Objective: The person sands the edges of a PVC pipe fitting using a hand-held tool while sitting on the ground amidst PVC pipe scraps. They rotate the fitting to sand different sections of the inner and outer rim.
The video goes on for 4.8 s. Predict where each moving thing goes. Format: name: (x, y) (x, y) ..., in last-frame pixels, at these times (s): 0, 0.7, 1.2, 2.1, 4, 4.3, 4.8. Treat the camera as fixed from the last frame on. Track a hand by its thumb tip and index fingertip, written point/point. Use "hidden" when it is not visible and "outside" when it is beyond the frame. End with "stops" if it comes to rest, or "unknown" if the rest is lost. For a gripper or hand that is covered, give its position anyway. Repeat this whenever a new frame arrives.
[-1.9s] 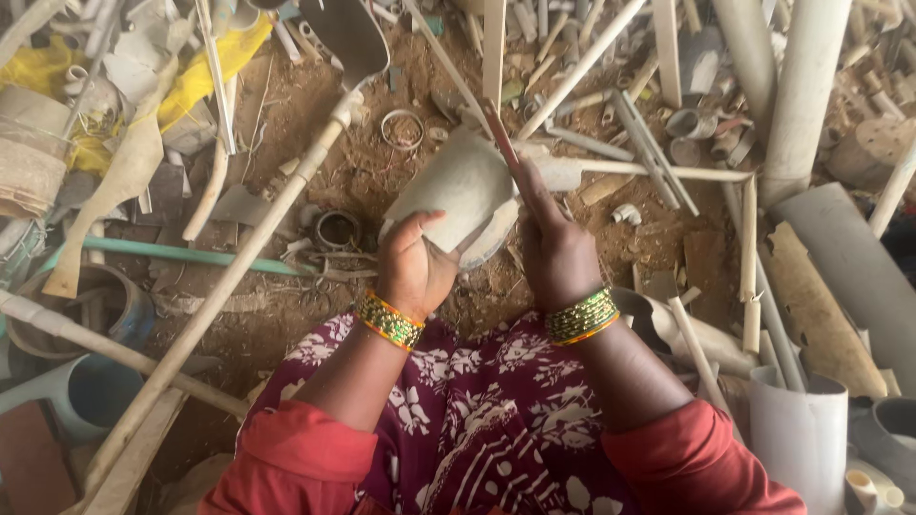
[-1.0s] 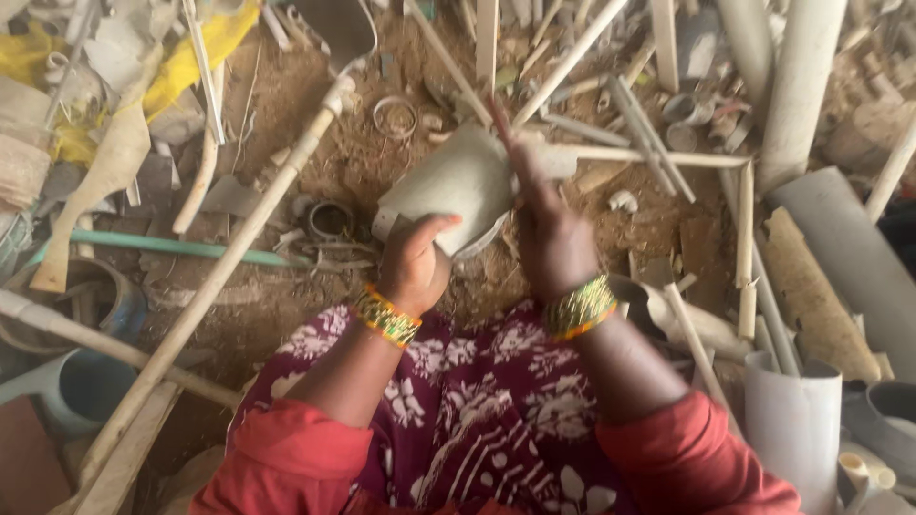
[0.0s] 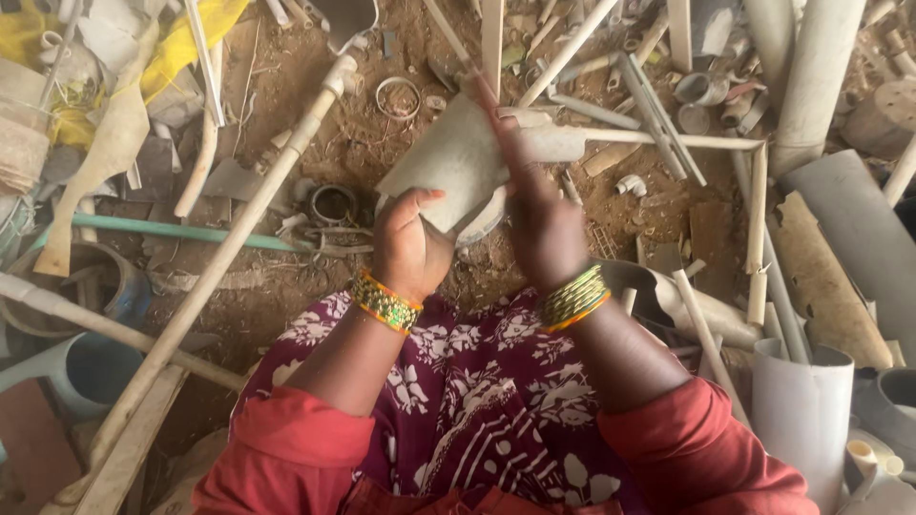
curved grey-white PVC pipe piece: (448, 163) (444, 156) (444, 151) (423, 272) (458, 261) (474, 296) (470, 294)
red blade tool with wooden handle: (501, 134) (518, 131) (435, 208) (492, 257) (544, 237) (547, 254) (551, 251)
left hand: (431, 197)/(452, 162) (405, 171)/(436, 146) (373, 162)/(426, 137) (453, 301)/(460, 276) (448, 312)/(439, 289) (445, 333)/(454, 275) (446, 335)/(447, 279)
right hand: (509, 195)/(503, 142) (515, 199)/(515, 149) (481, 220)/(460, 162) (506, 283)/(492, 242) (532, 282)/(527, 266) (537, 303)/(547, 255) (522, 305)/(538, 251)

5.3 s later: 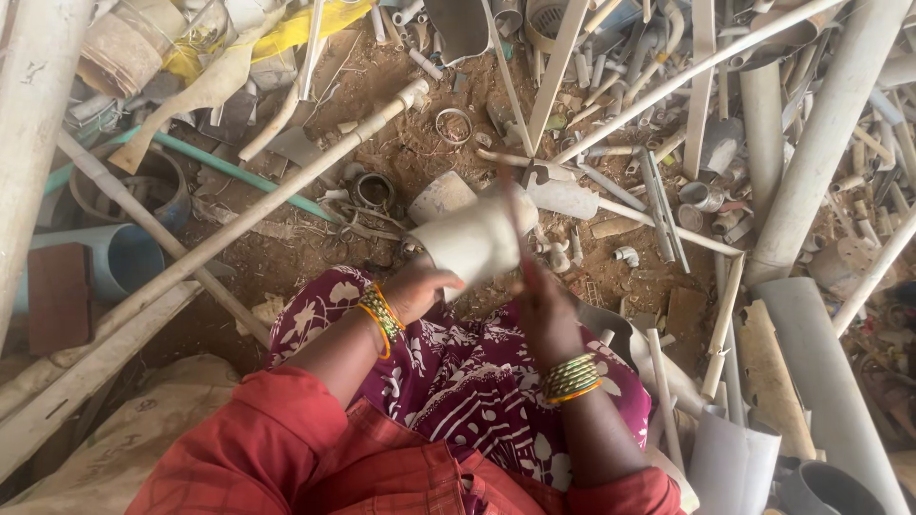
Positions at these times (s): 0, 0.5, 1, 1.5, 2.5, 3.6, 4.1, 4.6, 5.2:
curved grey-white PVC pipe piece: (467, 242) (454, 233) (478, 250) (506, 235) (422, 212) (449, 209) (447, 220) (439, 214) (434, 212)
red blade tool with wooden handle: (521, 246) (463, 256) (568, 242) (586, 239) (477, 251) (451, 254) (465, 267) (460, 248) (456, 277)
left hand: (458, 280)/(469, 266) (451, 281)/(452, 284) (454, 293)/(467, 272) (463, 261)/(464, 249) (355, 200)/(400, 174) (393, 212)/(403, 170) (412, 214)/(403, 167) (407, 213)/(395, 168) (399, 210)/(420, 187)
right hand: (515, 290)/(523, 255) (512, 293)/(512, 267) (541, 277)/(560, 251) (531, 281)/(548, 263) (488, 306)/(484, 268) (480, 313)/(472, 280) (486, 310)/(476, 268) (478, 311)/(474, 271) (486, 321)/(481, 281)

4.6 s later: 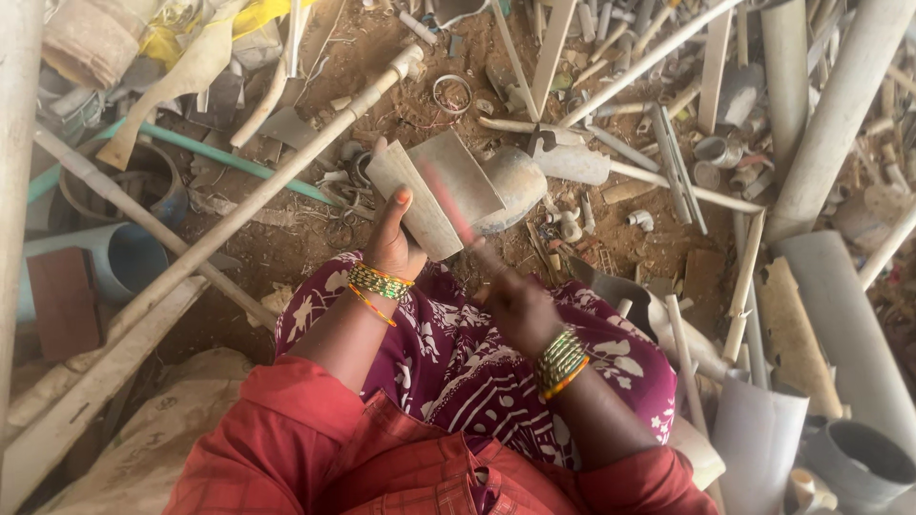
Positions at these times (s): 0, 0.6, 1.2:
curved grey-white PVC pipe piece: (435, 192) (431, 189) (387, 171)
red blade tool with wooden handle: (461, 226) (459, 255) (471, 265)
left hand: (400, 194)/(386, 145) (393, 190)/(415, 164) (336, 175)/(364, 150)
right hand: (483, 289)/(477, 249) (492, 299)/(484, 259) (499, 331)/(488, 311)

